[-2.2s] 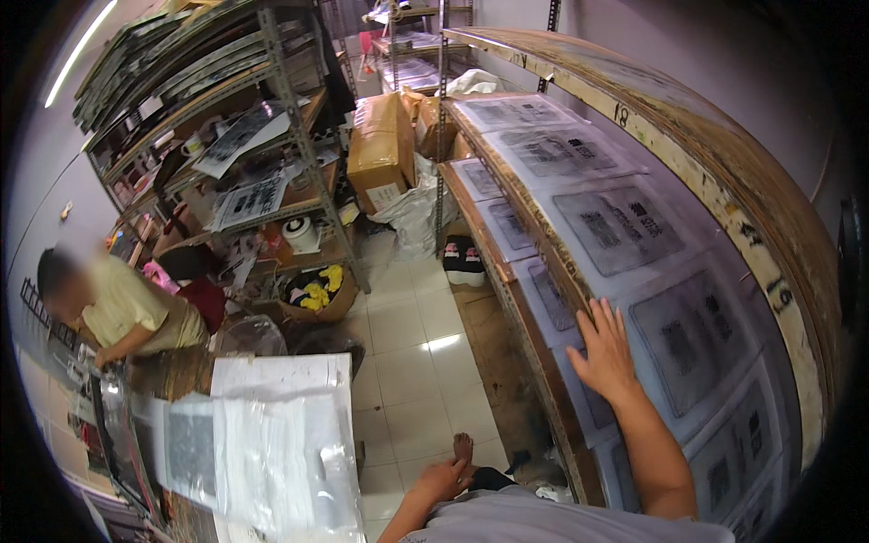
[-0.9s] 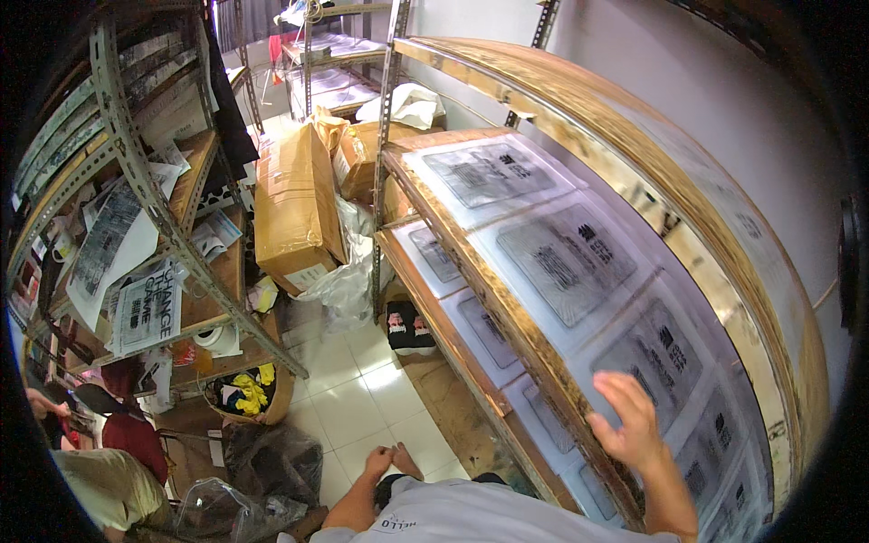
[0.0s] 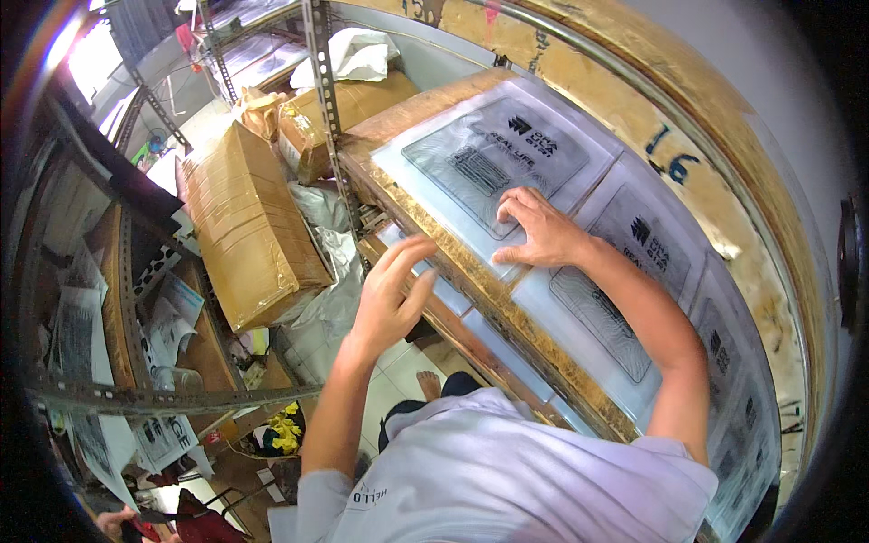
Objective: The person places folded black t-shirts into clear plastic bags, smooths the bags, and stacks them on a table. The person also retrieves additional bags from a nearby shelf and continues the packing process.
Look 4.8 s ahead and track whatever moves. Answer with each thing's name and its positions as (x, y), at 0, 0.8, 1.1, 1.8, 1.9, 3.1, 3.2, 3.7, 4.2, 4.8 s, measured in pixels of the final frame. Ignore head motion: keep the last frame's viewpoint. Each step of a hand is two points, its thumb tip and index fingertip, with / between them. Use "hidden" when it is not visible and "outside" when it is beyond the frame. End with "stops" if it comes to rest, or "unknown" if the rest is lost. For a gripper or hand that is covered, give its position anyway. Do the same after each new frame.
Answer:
left hand: (431, 274)/(432, 248) (496, 226)/(494, 222) (492, 231)/(495, 223) (489, 230)/(494, 224) (488, 230)/(493, 224) (492, 232)/(495, 224) (492, 232)/(496, 223) (493, 232)/(495, 223) (487, 241)/(491, 225) (489, 232)/(492, 224)
right hand: (499, 253)/(506, 219) (516, 247)/(523, 232) (516, 246)/(524, 235) (515, 245)/(526, 234) (514, 247)/(524, 234) (518, 252)/(526, 236) (519, 251)/(524, 234) (527, 242)/(527, 238) (520, 257)/(530, 239) (512, 270)/(515, 231)

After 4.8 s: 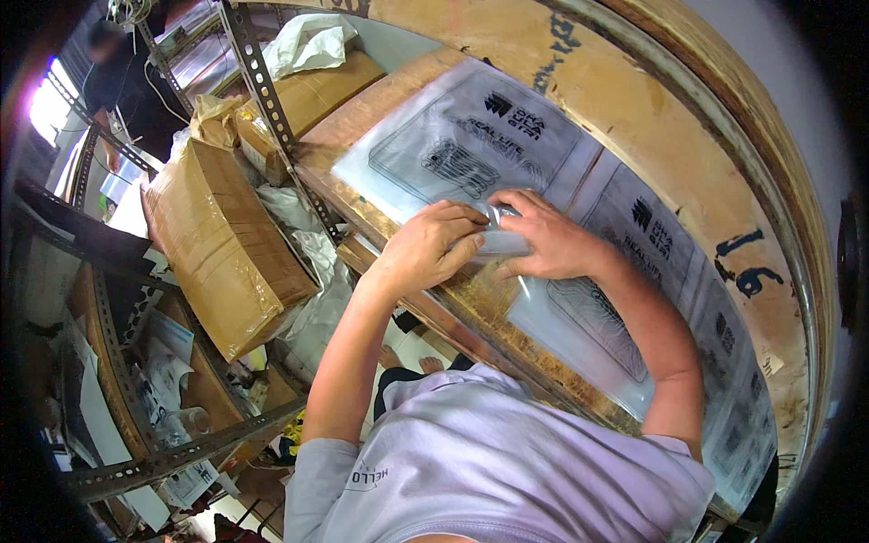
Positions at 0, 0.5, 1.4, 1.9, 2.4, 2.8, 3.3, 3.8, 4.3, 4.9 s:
stack of translucent plastic bags with black print: (468, 147) (468, 145) (471, 148) (471, 151) (470, 157) (489, 164) stops
left hand: (476, 245)/(478, 232) (467, 257)/(478, 233) (466, 266)/(482, 235) (471, 271)/(481, 236) (491, 305)/(499, 287) (487, 309)/(488, 291) (395, 374)/(390, 367) (436, 468)/(429, 461) outside unknown
right hand: (505, 280)/(505, 234) (514, 270)/(518, 220) (539, 316)/(535, 278) (536, 317)/(529, 285) (535, 309)/(534, 286) (534, 300)/(533, 283) (501, 265)/(504, 251) (332, 402)/(315, 396) (454, 406)/(449, 401) (430, 390)/(431, 386)

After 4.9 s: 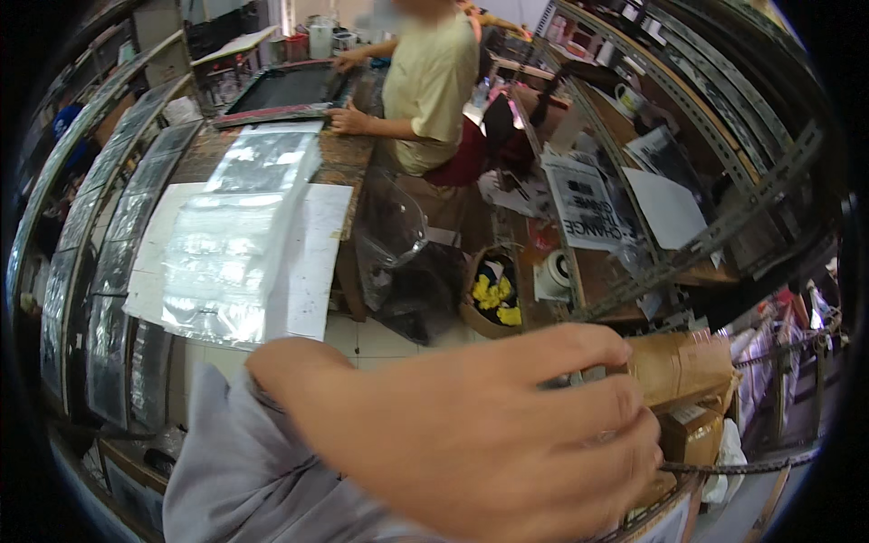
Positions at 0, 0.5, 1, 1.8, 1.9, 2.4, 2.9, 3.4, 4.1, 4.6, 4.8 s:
left hand: (596, 475)/(649, 446) (366, 363)/(372, 343) (337, 347)/(338, 330) (335, 338)/(336, 331) (333, 336)/(333, 331) (334, 335)/(332, 331) (333, 334)/(331, 329) (333, 336)/(332, 331) (336, 339)/(336, 331) (341, 344)/(340, 332) (344, 344)/(343, 331)
right hand: (470, 443)/(468, 444) (449, 470)/(453, 473) (420, 440)/(422, 440) (591, 468)/(595, 467) (608, 484)/(617, 482) (597, 511)/(612, 512) stops

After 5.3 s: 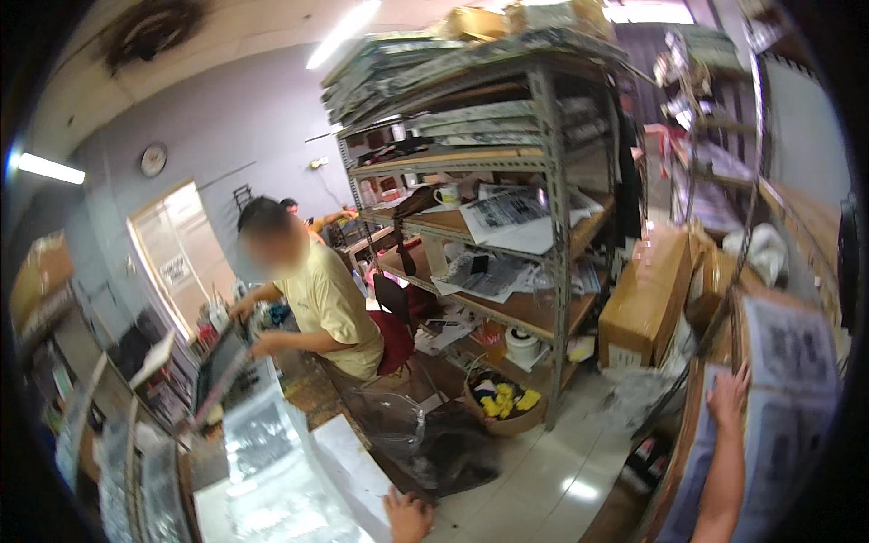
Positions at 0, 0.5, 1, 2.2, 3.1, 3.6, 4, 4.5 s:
left hand: (427, 505)/(421, 499) (422, 510)/(417, 507) (424, 510)/(417, 506) (422, 508)/(419, 508) (456, 482)/(484, 470) outside outside outside

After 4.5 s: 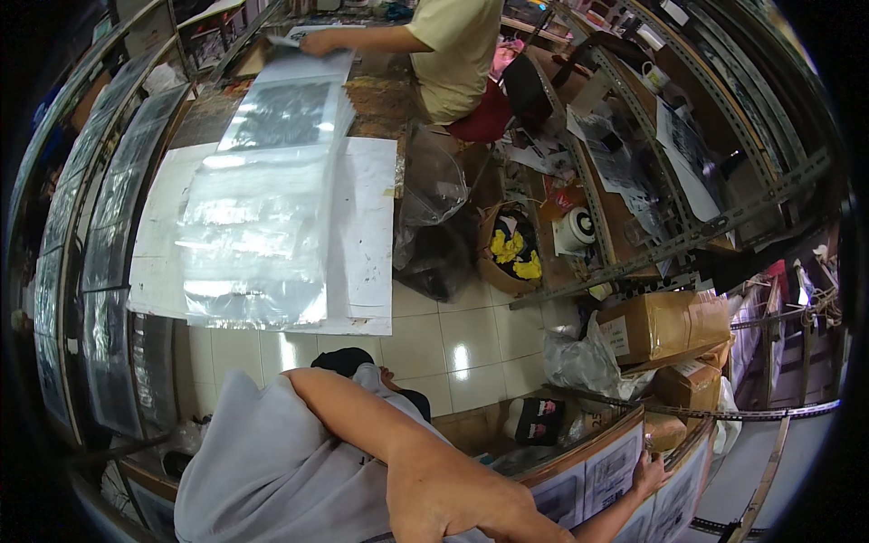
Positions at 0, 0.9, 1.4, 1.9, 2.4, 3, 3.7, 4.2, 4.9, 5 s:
left hand: outside outside outside outside outside outside outside outside (394, 521)/(418, 536) (404, 526)/(429, 534)

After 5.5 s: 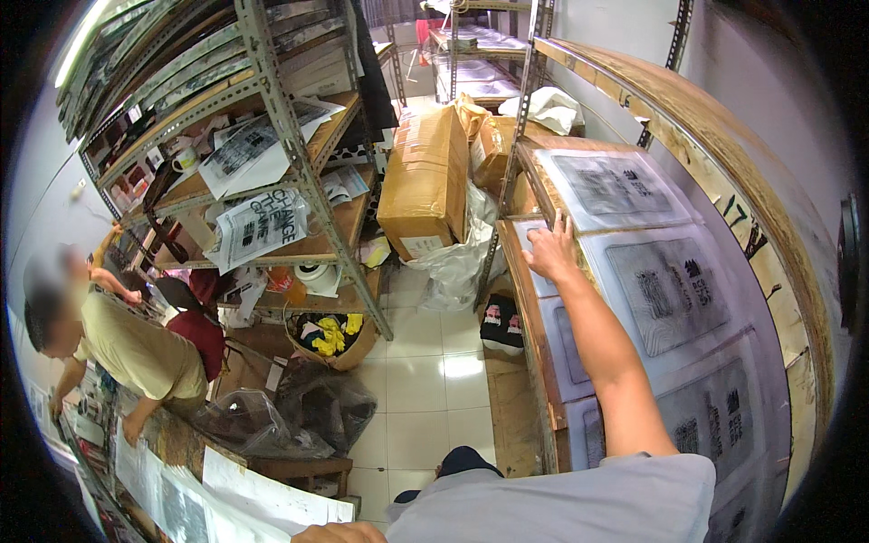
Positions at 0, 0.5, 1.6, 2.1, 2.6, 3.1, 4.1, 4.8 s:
left hand: outside (324, 495)/(337, 491) outside unknown

